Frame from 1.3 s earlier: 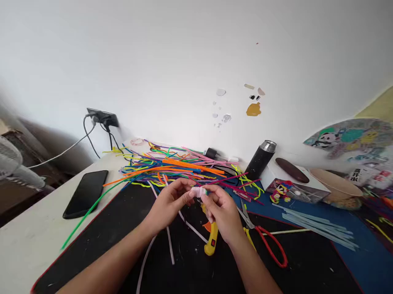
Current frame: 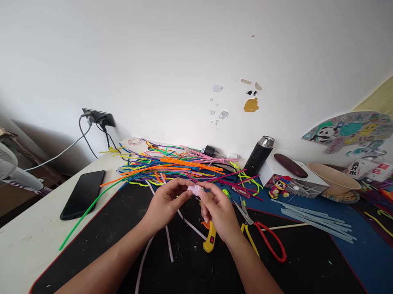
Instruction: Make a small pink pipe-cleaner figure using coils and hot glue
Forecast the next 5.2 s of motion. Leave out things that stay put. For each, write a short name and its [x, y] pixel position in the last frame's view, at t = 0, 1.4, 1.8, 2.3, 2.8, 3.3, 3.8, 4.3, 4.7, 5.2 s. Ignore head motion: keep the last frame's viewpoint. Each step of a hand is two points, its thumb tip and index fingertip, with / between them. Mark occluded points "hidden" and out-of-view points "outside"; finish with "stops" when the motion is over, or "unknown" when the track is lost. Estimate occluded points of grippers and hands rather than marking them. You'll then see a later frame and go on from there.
pink coiled pipe-cleaner figure with green tip: [195, 189] [196, 193] [195, 193] [194, 188] [195, 188] [195, 190] [194, 189] [194, 192] [192, 192] [181, 176]
left hand: [193, 191]/[194, 187] [195, 194]/[196, 191] [195, 195]/[197, 192] [192, 189]/[192, 185] [192, 188]/[191, 187] [194, 194]/[193, 187] [194, 191]/[191, 189] [196, 197]/[194, 186] [197, 196]/[196, 188] [182, 175]/[182, 170]
right hand: [200, 190]/[196, 186] [199, 190]/[196, 192] [198, 190]/[196, 193] [204, 186]/[198, 189] [198, 190]/[198, 191] [201, 190]/[199, 196] [203, 188]/[200, 189] [202, 188]/[201, 193] [201, 189]/[200, 194] [198, 193]/[200, 208]

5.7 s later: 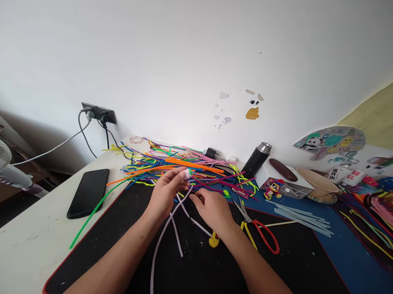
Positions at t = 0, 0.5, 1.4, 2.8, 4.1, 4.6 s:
pink coiled pipe-cleaner figure with green tip: [187, 173] [187, 175] [192, 178] [193, 181] [190, 179] [188, 178]
long pale pink pipe cleaner: [162, 234] [166, 227] [177, 228] [210, 227] [197, 234] [196, 235]
yellow hot glue gun: [214, 238] [214, 238] [214, 238] [214, 238] [217, 218] [221, 206]
left hand: [186, 172]/[186, 170] [187, 172]/[189, 172] [192, 178]/[193, 175] [196, 180]/[193, 179] [191, 178]/[187, 178] [190, 178]/[187, 178]
right hand: [192, 195]/[194, 199] [190, 189]/[192, 191] [187, 192]/[185, 197] [201, 185]/[203, 194] [216, 252]/[211, 233] [213, 231]/[212, 226]

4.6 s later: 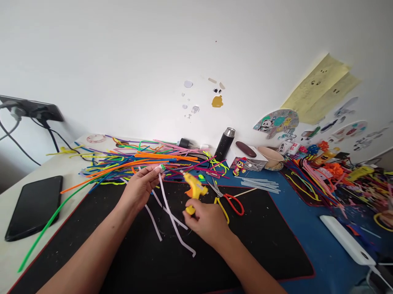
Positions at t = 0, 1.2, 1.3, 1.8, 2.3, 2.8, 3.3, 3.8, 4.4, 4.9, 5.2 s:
pink coiled pipe-cleaner figure with green tip: [159, 169] [163, 168] [160, 166] [168, 173] [168, 173] [168, 172] [167, 172] [167, 173] [169, 172] stops
yellow hot glue gun: [195, 189] [221, 195] stops
left hand: [161, 168]/[158, 169] [165, 168]/[162, 167] [161, 166]/[159, 165] [171, 172]/[168, 171] [171, 171]/[169, 170] [173, 174]/[170, 169] [173, 175]/[170, 169] [173, 177]/[170, 170] [170, 173]/[172, 168] stops
right hand: [189, 211]/[188, 207] [173, 180]/[173, 178] [166, 179]/[168, 176] [165, 182]/[167, 189] [170, 181]/[172, 191] [173, 177]/[174, 189] [172, 178]/[174, 190] stops

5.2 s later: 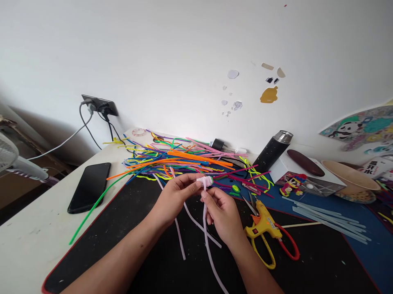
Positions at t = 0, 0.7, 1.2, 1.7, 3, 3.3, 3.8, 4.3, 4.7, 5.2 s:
pink coiled pipe-cleaner figure with green tip: [205, 181] [206, 183] [203, 184] [202, 182] [206, 188] stops
long pale pink pipe cleaner: [207, 243] [208, 243] [205, 242] [204, 240] [207, 246] [207, 246] [208, 247] [199, 246] stops
left hand: [206, 181]/[208, 177] [207, 185]/[208, 179] [206, 185]/[206, 178] [206, 184]/[204, 177] [207, 187]/[209, 185] [209, 187]/[207, 186] [209, 188]/[207, 187] [209, 186]/[203, 188] [208, 188]/[206, 187] [209, 188]/[207, 186]
right hand: [202, 190]/[203, 203] [203, 190]/[204, 203] [199, 192]/[203, 206] [201, 190]/[201, 199] [204, 190]/[203, 186] [202, 190]/[201, 187] [203, 191]/[202, 188] [200, 194]/[200, 186] [203, 191]/[201, 189] [204, 190]/[202, 192]

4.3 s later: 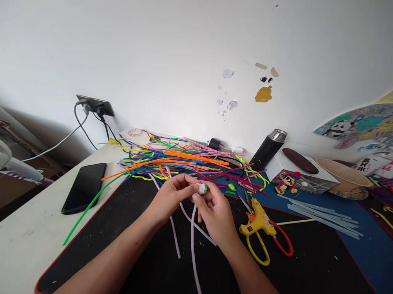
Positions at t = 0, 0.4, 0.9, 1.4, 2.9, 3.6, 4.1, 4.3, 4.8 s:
left hand: [202, 185]/[198, 187] [202, 187]/[201, 186] [202, 187]/[202, 184] [203, 189]/[203, 184] [200, 187]/[199, 187] [199, 189]/[204, 185] [200, 193]/[207, 186] [202, 193]/[209, 186] [205, 199]/[208, 176]
right hand: [194, 192]/[195, 185] [197, 189]/[195, 188] [198, 189]/[196, 191] [199, 188]/[196, 188] [199, 187]/[197, 188] [201, 186]/[199, 183] [203, 186]/[200, 188] [204, 186]/[202, 188] [210, 183]/[207, 188]

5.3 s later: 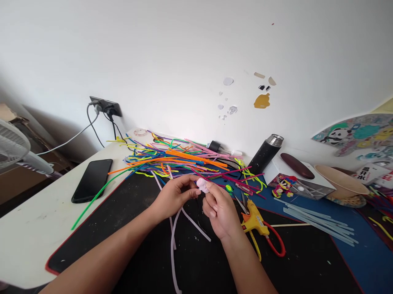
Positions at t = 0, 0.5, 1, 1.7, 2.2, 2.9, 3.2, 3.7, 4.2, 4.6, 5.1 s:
long pale pink pipe cleaner: [173, 238] [173, 236] [171, 242] [171, 239] [169, 237] [164, 237] [162, 236] [165, 241] [170, 236] [169, 236] [165, 235]
left hand: [201, 191]/[203, 184] [203, 190]/[203, 183] [206, 194]/[204, 180] [202, 191]/[202, 183] [200, 192]/[206, 178] [202, 194]/[202, 188] [201, 195]/[204, 189] [198, 192]/[201, 189] [198, 186]/[198, 181] [199, 187]/[202, 185] [196, 183]/[198, 181]
right hand: [206, 182]/[207, 193] [208, 181]/[207, 190] [206, 183]/[202, 188] [205, 185]/[201, 190] [205, 185]/[203, 192] [203, 186]/[203, 194] [203, 185]/[199, 192] [202, 185]/[203, 194] [206, 180]/[200, 185] [201, 182]/[197, 186] [204, 183]/[203, 182]

